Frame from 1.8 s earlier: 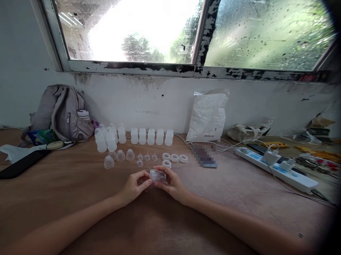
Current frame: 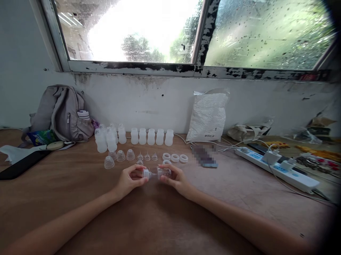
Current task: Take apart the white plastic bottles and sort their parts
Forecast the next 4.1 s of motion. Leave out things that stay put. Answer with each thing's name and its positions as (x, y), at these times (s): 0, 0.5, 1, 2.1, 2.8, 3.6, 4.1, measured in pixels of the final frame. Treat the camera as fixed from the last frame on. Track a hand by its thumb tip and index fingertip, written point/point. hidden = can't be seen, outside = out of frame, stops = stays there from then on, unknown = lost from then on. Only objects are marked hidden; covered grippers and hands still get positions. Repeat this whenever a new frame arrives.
clear dome cap: (164, 173) (161, 170) (155, 174) (119, 162) stops
white screw ring: (145, 174) (142, 182) (139, 183) (139, 183) (152, 176) (150, 172) (151, 176)
clear silicone nipple: (151, 174) (147, 178) (139, 180) (139, 181) (155, 176) (155, 173) (155, 178)
left hand: (148, 179)/(146, 170) (144, 191)/(144, 180) (140, 182)/(142, 172) (117, 163)/(117, 154) (156, 182)/(156, 173) (153, 180)/(148, 178) (154, 185)/(145, 176)
right hand: (161, 178)/(158, 168) (161, 178)/(160, 165) (159, 182)/(159, 167) (138, 194)/(137, 179) (157, 178)/(156, 172) (158, 174)/(156, 170) (155, 177)/(155, 177)

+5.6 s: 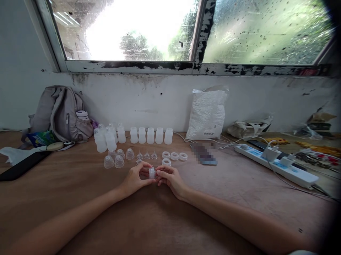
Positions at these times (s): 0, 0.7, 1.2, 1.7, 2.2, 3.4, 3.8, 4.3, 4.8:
white screw ring: (152, 173) (151, 172) (151, 172) (151, 172) (164, 164) (176, 164) stops
clear silicone nipple: (156, 174) (155, 172) (150, 172) (146, 172) (148, 174) (147, 163) stops
left hand: (155, 182)/(153, 169) (154, 179)/(151, 167) (154, 180)/(151, 168) (153, 179)/(151, 165) (153, 176)/(153, 172) (148, 164)/(149, 159) (148, 164)/(149, 158) (141, 145)/(140, 141) (124, 126)/(122, 124)
right hand: (158, 172)/(157, 170) (158, 171)/(157, 171) (156, 173)/(158, 172) (152, 181)/(153, 166) (166, 171)/(166, 161) (179, 168)/(176, 163) (180, 167)/(177, 162) stops

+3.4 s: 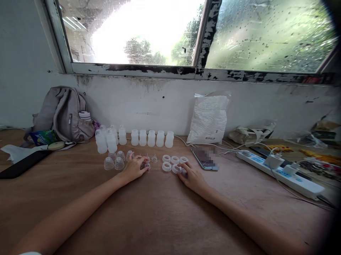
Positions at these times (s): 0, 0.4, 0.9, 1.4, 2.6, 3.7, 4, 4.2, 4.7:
white plastic bottle body: (123, 138) (123, 138) (123, 138) (122, 138) (161, 148) (154, 144) (156, 144) (156, 142) (181, 128)
clear dome cap: (122, 128) (122, 128) (122, 128) (122, 127) (156, 137) (138, 138) (139, 137) (138, 137) (157, 162)
white screw ring: hidden hidden hidden hidden (157, 142) (142, 139) (143, 139) (142, 138) (156, 166)
left hand: (149, 167)/(149, 161) (148, 167)/(149, 161) (141, 148)/(141, 144) (126, 128)/(123, 126) (167, 139)/(163, 135) (134, 124)/(138, 131) (134, 125)/(138, 132) (132, 124)/(137, 131) (159, 165)/(162, 157)
right hand: (180, 172)/(177, 167) (180, 171)/(177, 166) (181, 170)/(178, 167) (182, 170)/(178, 167) (153, 158)/(154, 152) (160, 140)/(157, 140) (160, 139)/(158, 139) (159, 144)/(159, 138) (190, 124)/(182, 130)

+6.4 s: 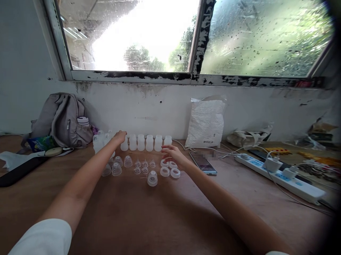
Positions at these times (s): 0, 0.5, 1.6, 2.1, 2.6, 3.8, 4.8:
clear dome cap: (152, 177) (152, 177) (152, 182) stops
right hand: (162, 150)/(162, 148) (162, 151)/(161, 148) (152, 177)/(152, 180) (154, 180)/(152, 183) (154, 182)/(152, 181) (149, 188)/(150, 178) (148, 189)/(146, 187)

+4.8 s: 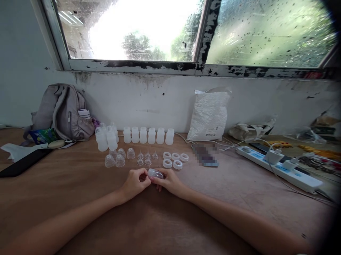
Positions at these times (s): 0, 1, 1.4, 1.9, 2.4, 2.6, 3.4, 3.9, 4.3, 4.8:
clear dome cap: (158, 175) (159, 174) (159, 177) (159, 176) (159, 174) (160, 173) (130, 161) stops
white screw ring: (151, 174) (152, 173) (151, 175) (152, 174) (153, 174) (153, 173) (117, 170) (128, 178) (153, 178) (155, 179)
clear silicone nipple: hidden hidden hidden hidden hidden hidden (123, 167) (134, 175) (158, 177) (159, 179)
left hand: (149, 178)/(149, 181) (149, 178)/(151, 181) (148, 181)/(149, 183) (149, 178)/(150, 175) (153, 180)/(152, 169) (153, 179)/(151, 169) (120, 174)/(121, 165) (129, 183)/(131, 171) (154, 183)/(155, 171) (157, 184)/(156, 173)
right hand: (152, 179)/(150, 178) (153, 178)/(150, 168) (152, 182)/(151, 169) (154, 183)/(153, 167) (157, 172)/(154, 170) (158, 171)/(155, 169) (132, 165)/(129, 157) (136, 181)/(134, 173) (159, 181)/(158, 177) (158, 181)/(158, 181)

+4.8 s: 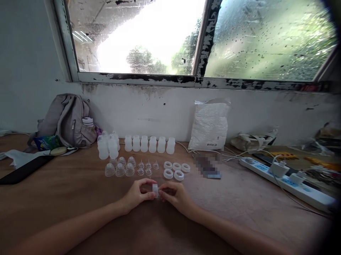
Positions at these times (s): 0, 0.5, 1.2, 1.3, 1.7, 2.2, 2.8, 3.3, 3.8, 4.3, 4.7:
white screw ring: (155, 191) (156, 191) (158, 191) (158, 193) (159, 194) (158, 192) (160, 191) (159, 187) (170, 181) (192, 177) (189, 175)
clear silicone nipple: (159, 191) (160, 192) (162, 191) (162, 193) (163, 193) (163, 192) (159, 190) (154, 187) (151, 188) (152, 191) (155, 191)
left hand: (157, 195)/(157, 184) (158, 197)/(158, 184) (160, 199)/(160, 184) (161, 201)/(160, 184) (160, 204)/(162, 185) (160, 201)/(160, 185) (160, 198)/(160, 183) (159, 193)/(160, 180) (153, 194)/(151, 186) stops
right hand: (158, 192)/(158, 193) (159, 193)/(158, 192) (162, 192)/(162, 190) (162, 192)/(163, 190) (164, 194)/(166, 192) (163, 193)/(166, 192) (161, 191)/(165, 192) (159, 196)/(160, 183) (171, 189)/(172, 177) (191, 180)/(191, 173) (176, 184)/(174, 181)

